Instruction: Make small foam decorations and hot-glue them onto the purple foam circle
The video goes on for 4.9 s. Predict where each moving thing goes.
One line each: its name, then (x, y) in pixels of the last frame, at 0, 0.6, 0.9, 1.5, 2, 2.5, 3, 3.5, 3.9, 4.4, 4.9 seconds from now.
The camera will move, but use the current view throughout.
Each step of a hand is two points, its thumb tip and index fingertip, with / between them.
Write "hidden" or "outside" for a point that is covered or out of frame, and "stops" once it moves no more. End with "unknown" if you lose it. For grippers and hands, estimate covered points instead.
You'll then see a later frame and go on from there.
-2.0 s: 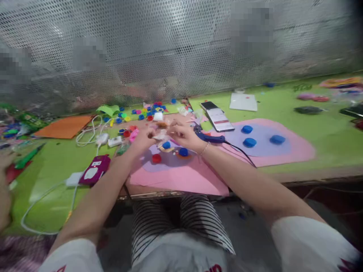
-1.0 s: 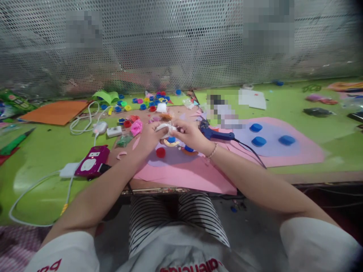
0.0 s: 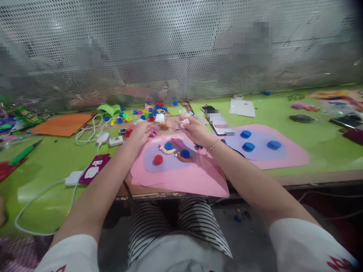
white foam clay lump: (148, 124) (140, 123) stops
pale pink foam clay piece: (185, 122) (170, 132) (170, 133) (175, 127) (171, 134) (172, 138) (175, 128) (174, 135) stops
right hand: (182, 125)/(181, 119) (171, 134)/(163, 123) (171, 132)/(166, 131) (182, 121)/(183, 121) (171, 135)/(166, 129) (169, 142)/(164, 133) (183, 120)/(182, 118) (171, 137)/(166, 128) (170, 133)/(170, 133) (172, 137)/(168, 132) (170, 139)/(166, 132)

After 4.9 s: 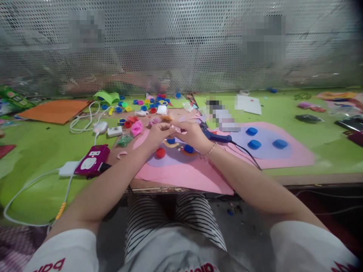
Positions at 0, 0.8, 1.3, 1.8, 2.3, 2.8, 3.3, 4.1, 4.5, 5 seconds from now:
pale pink foam clay piece: (176, 130) (179, 129) (175, 132) (178, 130) (177, 132) (176, 123) (179, 130) (179, 132) (178, 132) (175, 128)
left hand: (179, 130)/(177, 129) (181, 134)/(182, 130) (179, 127)/(177, 128) (174, 122)/(177, 124) (180, 130)/(181, 133) (168, 122)/(173, 124) (185, 135)/(185, 134) (183, 135)/(185, 133) (181, 127)/(182, 133) (172, 120)/(179, 123)
right hand: (174, 133)/(169, 125) (174, 134)/(168, 119) (176, 130)/(171, 126) (175, 134)/(169, 118) (173, 134)/(171, 133) (184, 119)/(181, 115) (175, 130)/(173, 132) (176, 135)/(173, 135) (173, 135)/(172, 134) (176, 129)/(173, 124)

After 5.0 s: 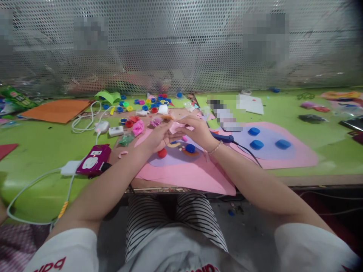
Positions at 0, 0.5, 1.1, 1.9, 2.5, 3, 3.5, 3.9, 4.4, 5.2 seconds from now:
white foam clay lump: (142, 113) (142, 113) (142, 113) (142, 113) (142, 113) (142, 113) (142, 113) (142, 113) (145, 108) (148, 102)
pale pink foam clay piece: (176, 128) (180, 121) (179, 128) (180, 131) (177, 128) (176, 127) (175, 122) (178, 132) (189, 118) hidden
left hand: (173, 120)/(180, 122) (173, 123)/(177, 123) (183, 132)/(184, 126) (184, 133)/(184, 129) (177, 124)/(175, 128) (177, 127)/(180, 127) (170, 125)/(173, 121) (171, 124)/(176, 126) (160, 112)/(157, 104) (152, 106)/(149, 105)
right hand: (177, 129)/(175, 123) (190, 113)/(188, 112) (178, 126)/(175, 125) (176, 133)/(172, 126) (175, 137)/(169, 118) (178, 130)/(173, 124) (184, 120)/(181, 118) (175, 134)/(168, 125) (187, 116)/(184, 116) (180, 121)/(180, 125)

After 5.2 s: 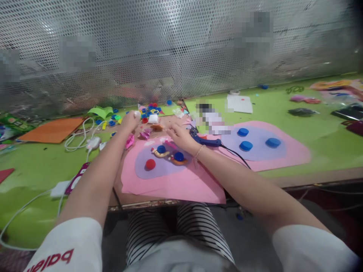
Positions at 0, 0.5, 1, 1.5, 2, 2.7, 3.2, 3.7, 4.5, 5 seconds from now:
white foam clay lump: (137, 114) (149, 129) (152, 133) (152, 135) (149, 132) (149, 133) (150, 135) (159, 135) (160, 145) (160, 145)
pale pink foam clay piece: hidden hidden hidden hidden hidden (177, 134) hidden hidden (172, 137) (171, 139)
left hand: (141, 117)/(138, 117) (155, 132)/(152, 127) (159, 134)/(156, 130) (159, 133)/(155, 133) (157, 130)/(155, 130) (157, 130)/(156, 134) (160, 131)/(157, 132) (158, 130)/(162, 135) (167, 145)/(166, 144) (166, 144)/(160, 147)
right hand: (167, 130)/(167, 134) (168, 135)/(160, 132) (163, 138)/(160, 139) (158, 140)/(161, 143) (161, 131)/(166, 135) (172, 127)/(175, 129) (168, 133)/(164, 133) (167, 133)/(165, 137) (166, 144)/(166, 140) (165, 147)/(163, 142)

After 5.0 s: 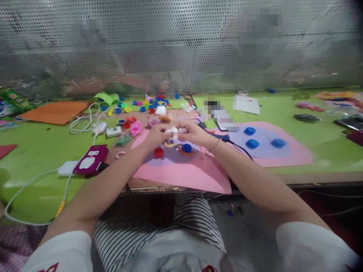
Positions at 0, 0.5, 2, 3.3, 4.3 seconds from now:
white foam clay lump: (172, 133) (174, 130) (178, 131) (165, 120) (170, 127)
pale pink foam clay piece: (182, 130) hidden hidden (187, 124) (184, 127)
right hand: (175, 137)/(173, 132) (173, 133)/(173, 131) (177, 134)/(176, 133) (185, 120)/(182, 115) (173, 134)/(171, 124)

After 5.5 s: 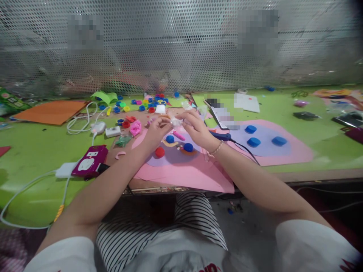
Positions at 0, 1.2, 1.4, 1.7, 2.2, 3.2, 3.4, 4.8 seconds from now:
white foam clay lump: (176, 122) (174, 125) (175, 124) (176, 124) (168, 121) (171, 122) (169, 123) (173, 125)
left hand: (174, 125)/(169, 123) (167, 124)/(168, 124) (168, 125)/(170, 126) (168, 126)/(170, 126) (163, 120)/(161, 122) (167, 124)/(167, 123) (165, 123)/(166, 123) (170, 121)/(168, 123)
right hand: (181, 124)/(174, 120) (172, 131)/(179, 125) (172, 129)/(180, 125) (175, 128)/(182, 125) (181, 121)/(184, 113) (175, 126)/(172, 123) (173, 129)/(168, 123) (174, 123)/(169, 115)

